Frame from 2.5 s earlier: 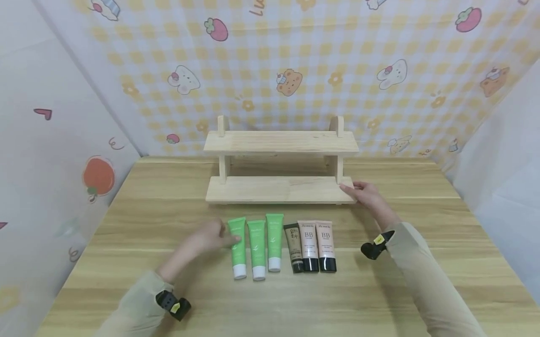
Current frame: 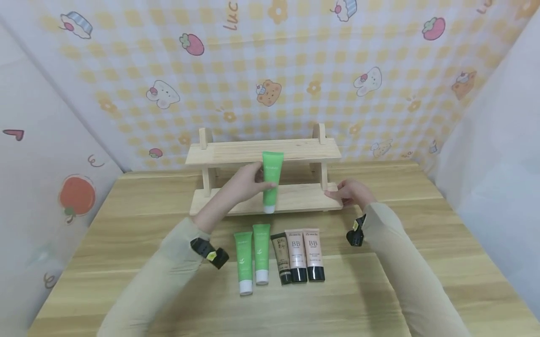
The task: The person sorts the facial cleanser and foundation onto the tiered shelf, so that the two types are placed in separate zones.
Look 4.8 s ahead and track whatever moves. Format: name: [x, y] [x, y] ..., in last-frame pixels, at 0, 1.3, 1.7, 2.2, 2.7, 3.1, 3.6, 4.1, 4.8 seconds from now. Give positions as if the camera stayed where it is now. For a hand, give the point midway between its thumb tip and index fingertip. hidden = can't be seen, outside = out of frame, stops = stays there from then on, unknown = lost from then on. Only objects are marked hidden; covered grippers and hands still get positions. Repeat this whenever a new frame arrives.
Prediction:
green facial cleanser tube: [272, 181] [298, 127] [310, 126] stops
left hand: [270, 178] [298, 125] [309, 124] [309, 131] [287, 144] [261, 168] [239, 219] [235, 244] [242, 261]

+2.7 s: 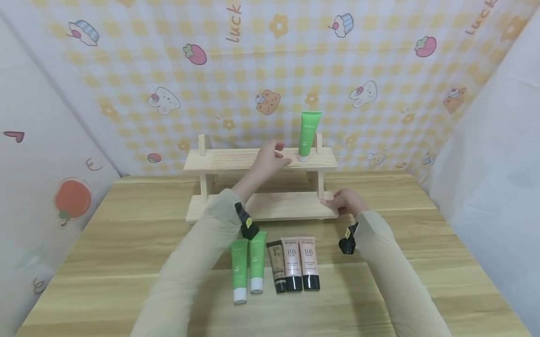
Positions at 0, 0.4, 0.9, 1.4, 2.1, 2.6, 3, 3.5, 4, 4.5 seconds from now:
green facial cleanser tube: [240, 270] [240, 270] [240, 270] [239, 268] [242, 269] [240, 267] [236, 258] [233, 238] [234, 217] [236, 195]
left hand: [285, 152] [259, 174] [236, 224] [231, 250] [238, 267] [238, 265] [234, 256] [230, 232] [230, 213] [233, 189]

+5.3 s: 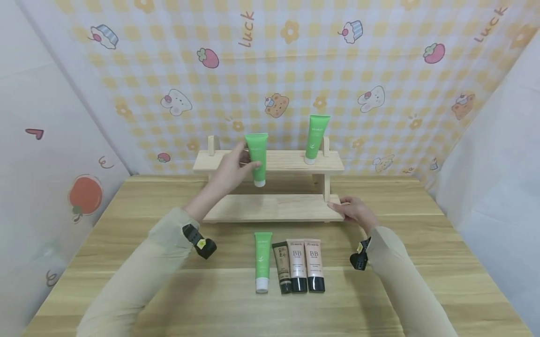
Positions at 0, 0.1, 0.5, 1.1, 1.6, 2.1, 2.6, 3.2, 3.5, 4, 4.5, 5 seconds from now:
green facial cleanser tube: [258, 158] [260, 155] [268, 140] [272, 137] stops
left hand: [255, 154] [257, 150] [266, 135] [269, 133] [267, 145] [261, 151] [257, 161] [253, 191] [252, 208] [252, 233] [255, 256] [264, 258]

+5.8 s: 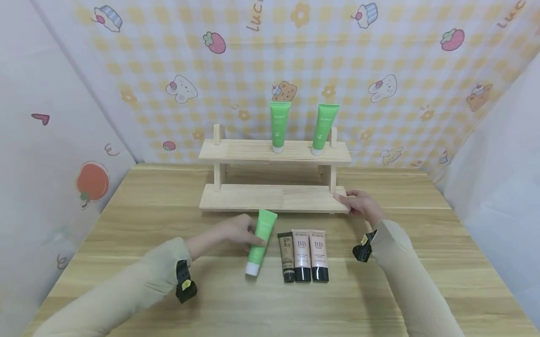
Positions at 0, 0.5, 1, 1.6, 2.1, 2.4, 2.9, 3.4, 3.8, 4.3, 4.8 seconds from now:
green facial cleanser tube: [261, 242] [244, 212] [236, 182] [233, 147] [231, 127] stops
left hand: [258, 245] [241, 216] [234, 184] [231, 150] [228, 128] [230, 127] [231, 126] [218, 138] [232, 171] [252, 209] [270, 234]

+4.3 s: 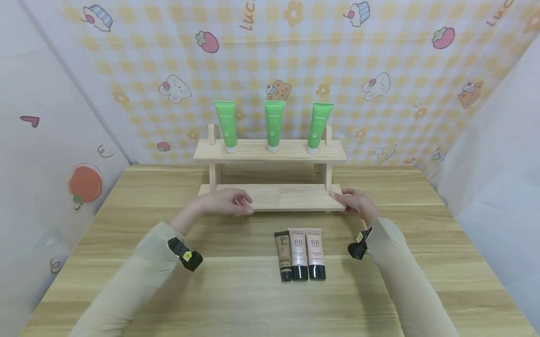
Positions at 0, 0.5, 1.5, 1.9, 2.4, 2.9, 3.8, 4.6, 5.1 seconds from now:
small brown foundation tube: [284, 256] [284, 256] [284, 256] [282, 255] [286, 236] [302, 211] [317, 182] stops
left hand: [248, 209] [267, 234] [287, 253] [283, 253] [288, 233] [303, 210] [318, 179] [311, 187] [300, 213]

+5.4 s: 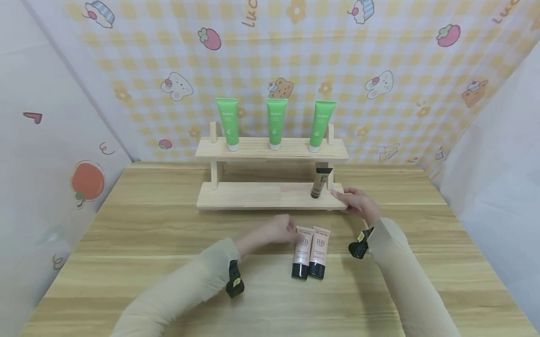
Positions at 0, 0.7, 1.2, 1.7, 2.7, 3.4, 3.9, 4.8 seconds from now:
pink BB cream tube: [302, 252] [303, 251] [301, 247] [290, 210] [277, 180] stops
left hand: [297, 238] [306, 253] [299, 252] [288, 209] [274, 181] [269, 184] [277, 205] [318, 253]

